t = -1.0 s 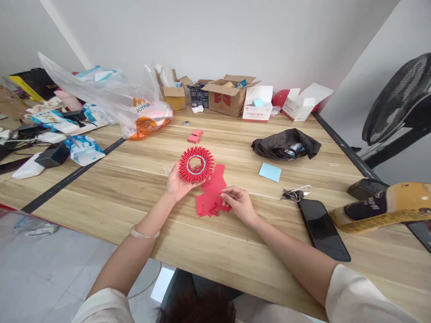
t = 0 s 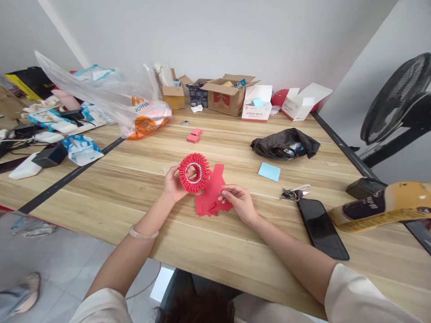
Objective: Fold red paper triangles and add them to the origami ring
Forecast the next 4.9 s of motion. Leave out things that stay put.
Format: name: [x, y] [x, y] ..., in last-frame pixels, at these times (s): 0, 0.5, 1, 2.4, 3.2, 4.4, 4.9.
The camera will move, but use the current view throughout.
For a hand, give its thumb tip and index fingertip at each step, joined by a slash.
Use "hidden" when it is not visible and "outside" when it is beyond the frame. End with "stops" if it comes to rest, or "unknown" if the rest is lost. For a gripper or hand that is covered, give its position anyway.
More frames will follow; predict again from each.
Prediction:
red origami ring with light blue band: [194, 173] [195, 179] [196, 182] [198, 189] [198, 192] [199, 196] [200, 198]
left hand: [181, 165]/[186, 168] [175, 162]/[197, 167] [185, 167]/[198, 168] [188, 168]/[205, 173] [190, 170]/[207, 176] [194, 173]/[211, 178] [200, 180]/[212, 176]

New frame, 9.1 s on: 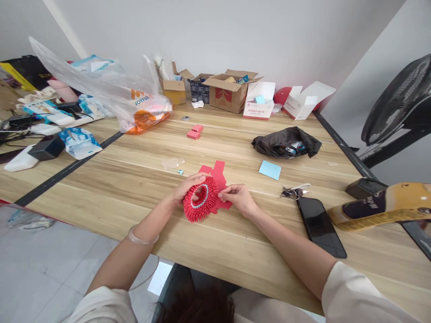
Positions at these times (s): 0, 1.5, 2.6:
folded red paper triangle: [217, 193] [223, 186] [222, 188]
left hand: [207, 180]/[212, 181] [205, 174]/[212, 184] [213, 201]/[216, 193]
right hand: [219, 197]/[220, 196] [224, 189]/[228, 188] [224, 191]/[226, 190]

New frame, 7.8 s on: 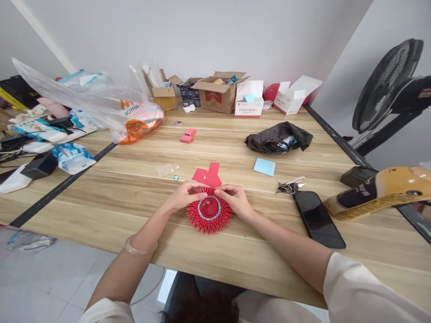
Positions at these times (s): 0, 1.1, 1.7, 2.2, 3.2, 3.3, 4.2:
red origami ring with light blue band: [209, 210] [179, 175] stops
small red paper slip: hidden [216, 194] [213, 189] [213, 197] [214, 194] [214, 192] [210, 205]
left hand: [208, 197]/[211, 189] [193, 178]/[194, 176] [209, 194]/[206, 189] [216, 202]/[210, 193] [204, 193]/[211, 191] [209, 189]/[213, 186] [212, 203]/[213, 205]
right hand: [216, 192]/[214, 192] [221, 188]/[221, 187] [220, 188]/[219, 180] [216, 198]/[218, 196] [219, 195]/[220, 194] [219, 194]/[220, 193] [214, 201]/[213, 200]

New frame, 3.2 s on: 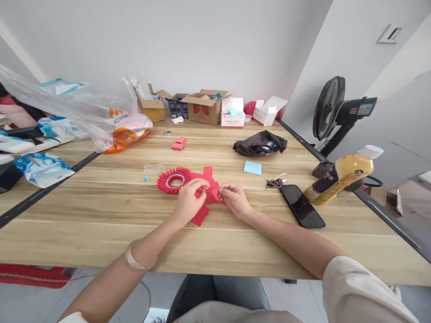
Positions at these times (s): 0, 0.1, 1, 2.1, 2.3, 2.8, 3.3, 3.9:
small red paper slip: [213, 191] [214, 189] [211, 201] [211, 204] [211, 204] [211, 200] [210, 194] [211, 194]
left hand: [205, 191]/[211, 188] [208, 187]/[212, 184] [213, 199]/[213, 201] [213, 201]/[213, 203] [213, 200]/[212, 203] [213, 196]/[215, 197] [211, 193]/[214, 189] [211, 196]/[213, 190]
right hand: [219, 191]/[219, 190] [219, 190]/[219, 190] [215, 197]/[213, 197] [214, 200]/[213, 200] stops

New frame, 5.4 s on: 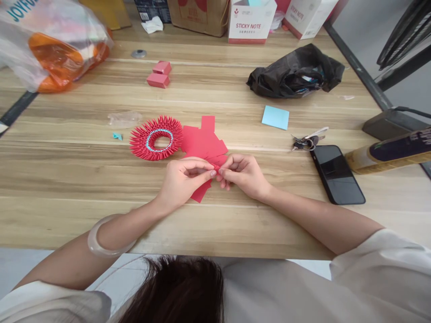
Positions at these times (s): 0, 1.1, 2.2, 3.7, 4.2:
left hand: [216, 174]/[217, 171] [214, 170]/[212, 162] [217, 177]/[215, 174] [212, 170]/[207, 170] [214, 174]/[211, 174]
right hand: [218, 172]/[224, 174] [221, 173]/[215, 174] [218, 171]/[223, 174] [220, 170]/[220, 170] [220, 170]/[220, 170]

